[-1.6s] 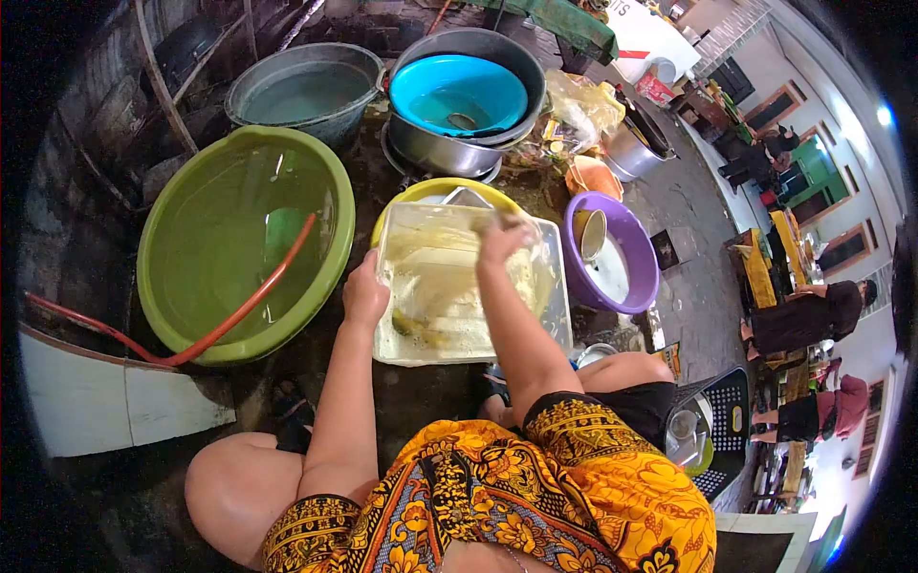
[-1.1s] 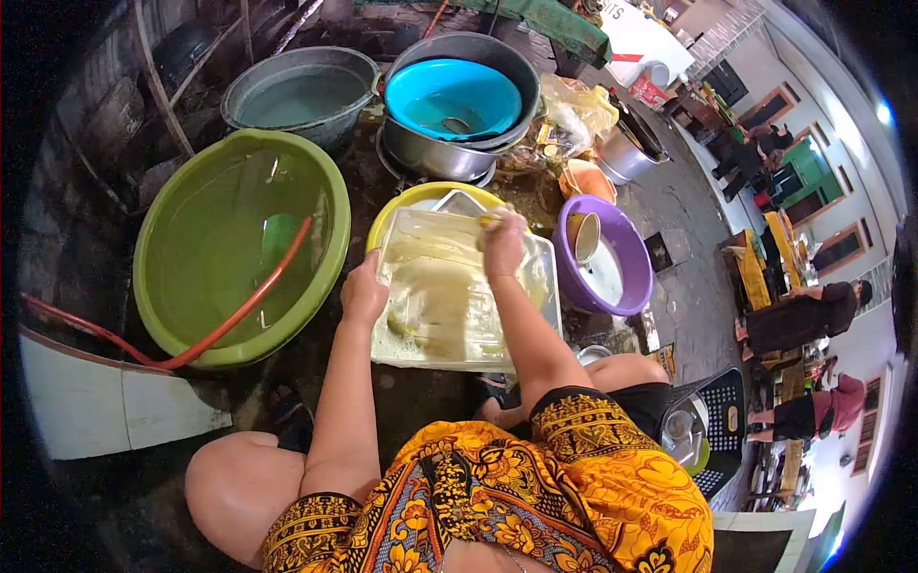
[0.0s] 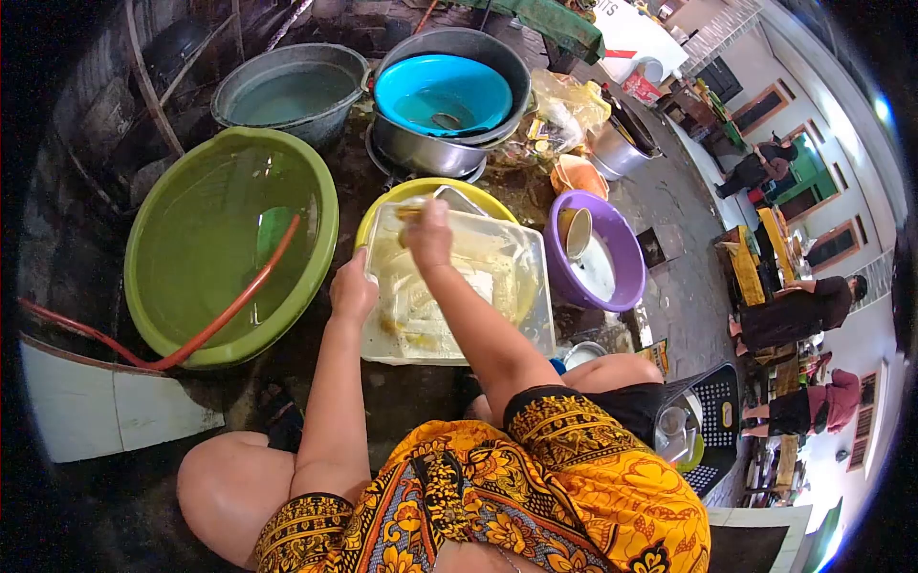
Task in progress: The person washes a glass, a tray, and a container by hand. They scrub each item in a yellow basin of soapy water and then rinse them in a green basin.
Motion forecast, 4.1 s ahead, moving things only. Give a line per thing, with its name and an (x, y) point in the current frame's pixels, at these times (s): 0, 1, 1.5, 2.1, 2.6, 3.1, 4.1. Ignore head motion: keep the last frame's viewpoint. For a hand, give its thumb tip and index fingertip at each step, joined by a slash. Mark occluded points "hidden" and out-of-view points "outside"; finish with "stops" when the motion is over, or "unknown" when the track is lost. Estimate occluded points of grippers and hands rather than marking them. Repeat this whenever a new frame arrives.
clear rectangular plastic container: (456, 285) (459, 292) (457, 290) (465, 263) (460, 263) (451, 258) (460, 258)
soapy yellow sponge: (413, 212) (404, 210) (517, 241) (520, 280) (520, 251) (499, 255) (399, 275)
left hand: (365, 275)/(366, 248) (364, 275)/(366, 252) (365, 274)/(366, 248) (374, 250)/(382, 212) (376, 257)/(380, 223) (368, 256)/(368, 225) (368, 256)/(365, 227)
right hand: (415, 217)/(425, 203) (409, 229)/(409, 208) (519, 243)/(519, 234) (529, 289)/(532, 277) (526, 259)/(530, 242) (509, 257)/(515, 247) (398, 278)/(408, 264)

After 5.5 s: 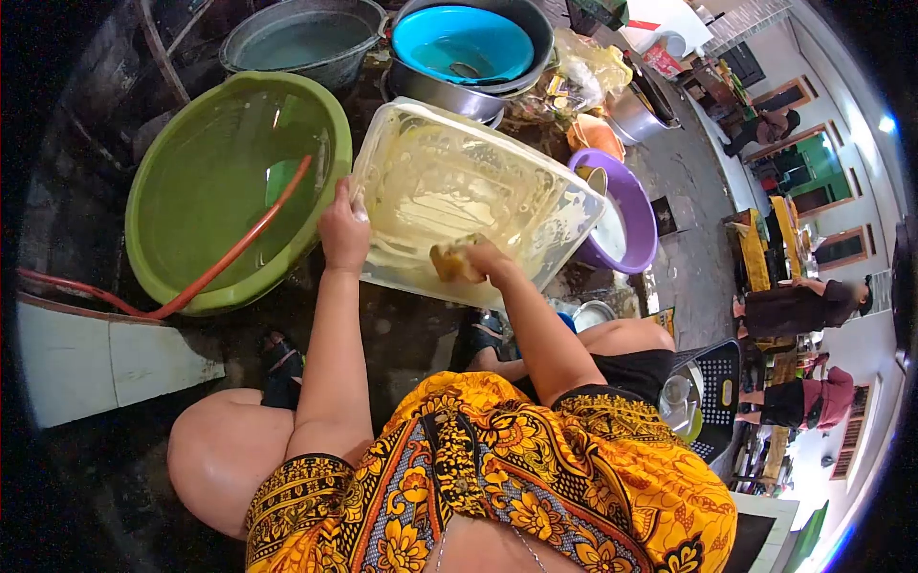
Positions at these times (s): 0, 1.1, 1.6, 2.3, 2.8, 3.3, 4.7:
clear rectangular plastic container: (468, 203) (466, 206) (470, 222) stops
soapy yellow sponge: (450, 262) (375, 243) (431, 248) (407, 251) (404, 260) (380, 269) (383, 264)
left hand: (356, 199)/(352, 179) (350, 200)/(347, 193) (356, 211)/(354, 203) stops
right hand: (455, 250)/(461, 243) (379, 250)/(389, 228) (422, 262)/(433, 240) (402, 256)/(413, 231) (401, 279)/(403, 252) (384, 287)/(376, 259) (385, 286)/(381, 258)

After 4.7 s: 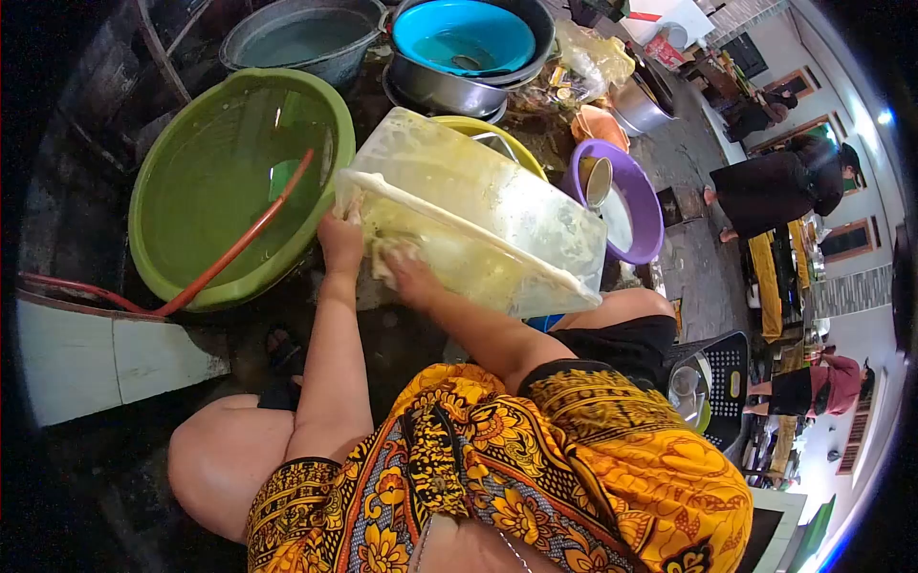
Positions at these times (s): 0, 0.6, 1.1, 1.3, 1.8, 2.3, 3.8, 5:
clear rectangular plastic container: (473, 218) (471, 222) (467, 225) (464, 226) (482, 202) (476, 186) (517, 212) (521, 206)
soapy yellow sponge: (389, 256) (428, 265) (460, 271) (451, 264) (445, 258) (457, 260) (460, 262) (412, 255)
left hand: (360, 200)/(351, 197) (357, 199)/(355, 195) (363, 232)/(345, 224) (385, 244)/(380, 249) (373, 211)/(378, 213) (348, 181)/(347, 179) (403, 200)/(400, 169) (410, 182)/(411, 159)
right hand: (391, 278)/(386, 250) (371, 232)/(382, 214) (460, 276)/(468, 257) (458, 280)/(462, 255) (437, 272)/(457, 242) (452, 279)/(462, 249) (463, 277)/(468, 255) (410, 271)/(410, 254)

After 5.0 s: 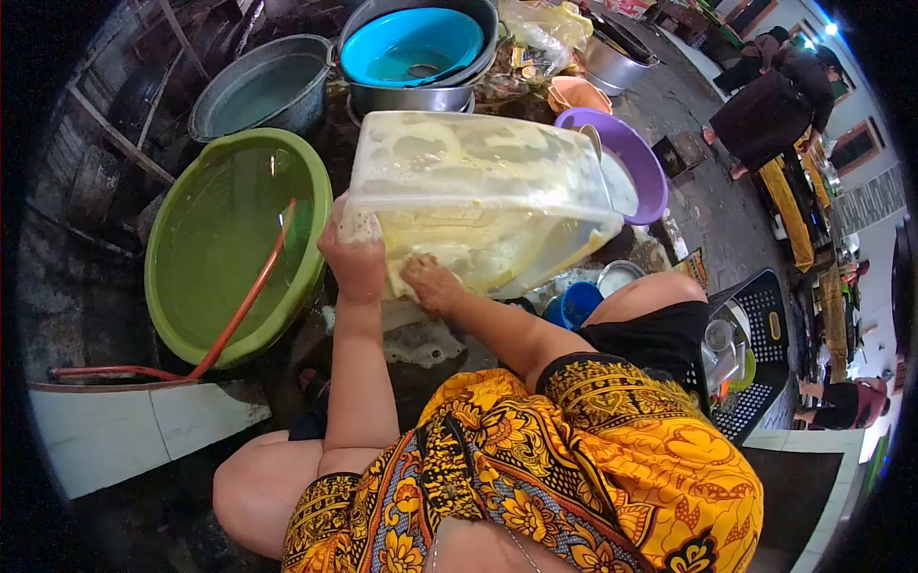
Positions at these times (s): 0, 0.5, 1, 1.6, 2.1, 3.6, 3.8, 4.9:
clear rectangular plastic container: (480, 203) (494, 204) (487, 197) (486, 193) (462, 191) (459, 233) (451, 237) (488, 236)
soapy yellow sponge: (410, 272) (482, 270) (461, 259) (477, 202) (480, 198) (482, 252) (452, 253) (479, 255)
left hand: (368, 211)/(362, 191) (382, 204)/(378, 185) (383, 201)/(375, 182) (382, 206)/(372, 184) (357, 185)/(350, 152) (511, 192)/(509, 190) (505, 201)/(508, 193) (542, 224)/(561, 198)
right hand: (412, 287)/(408, 271) (481, 291)/(480, 276) (458, 266)/(465, 252) (473, 210)/(479, 194) (478, 217)/(482, 200) (467, 257)/(478, 249) (443, 263)/(450, 252) (379, 306)/(380, 273)

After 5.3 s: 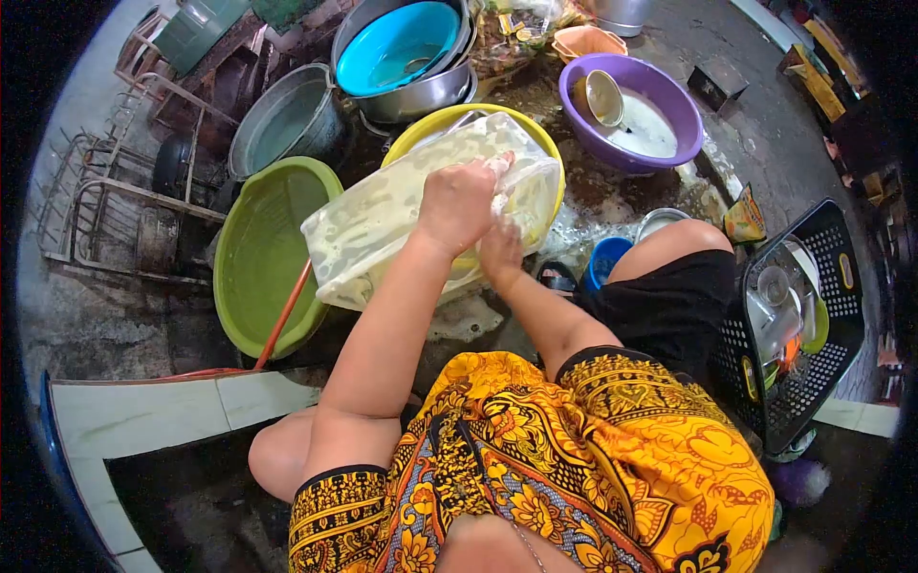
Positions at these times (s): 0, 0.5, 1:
soapy yellow sponge: (498, 226) (507, 229) (584, 178)
right hand: (487, 235)/(487, 222) (498, 244)/(497, 224) (578, 178)/(578, 173)

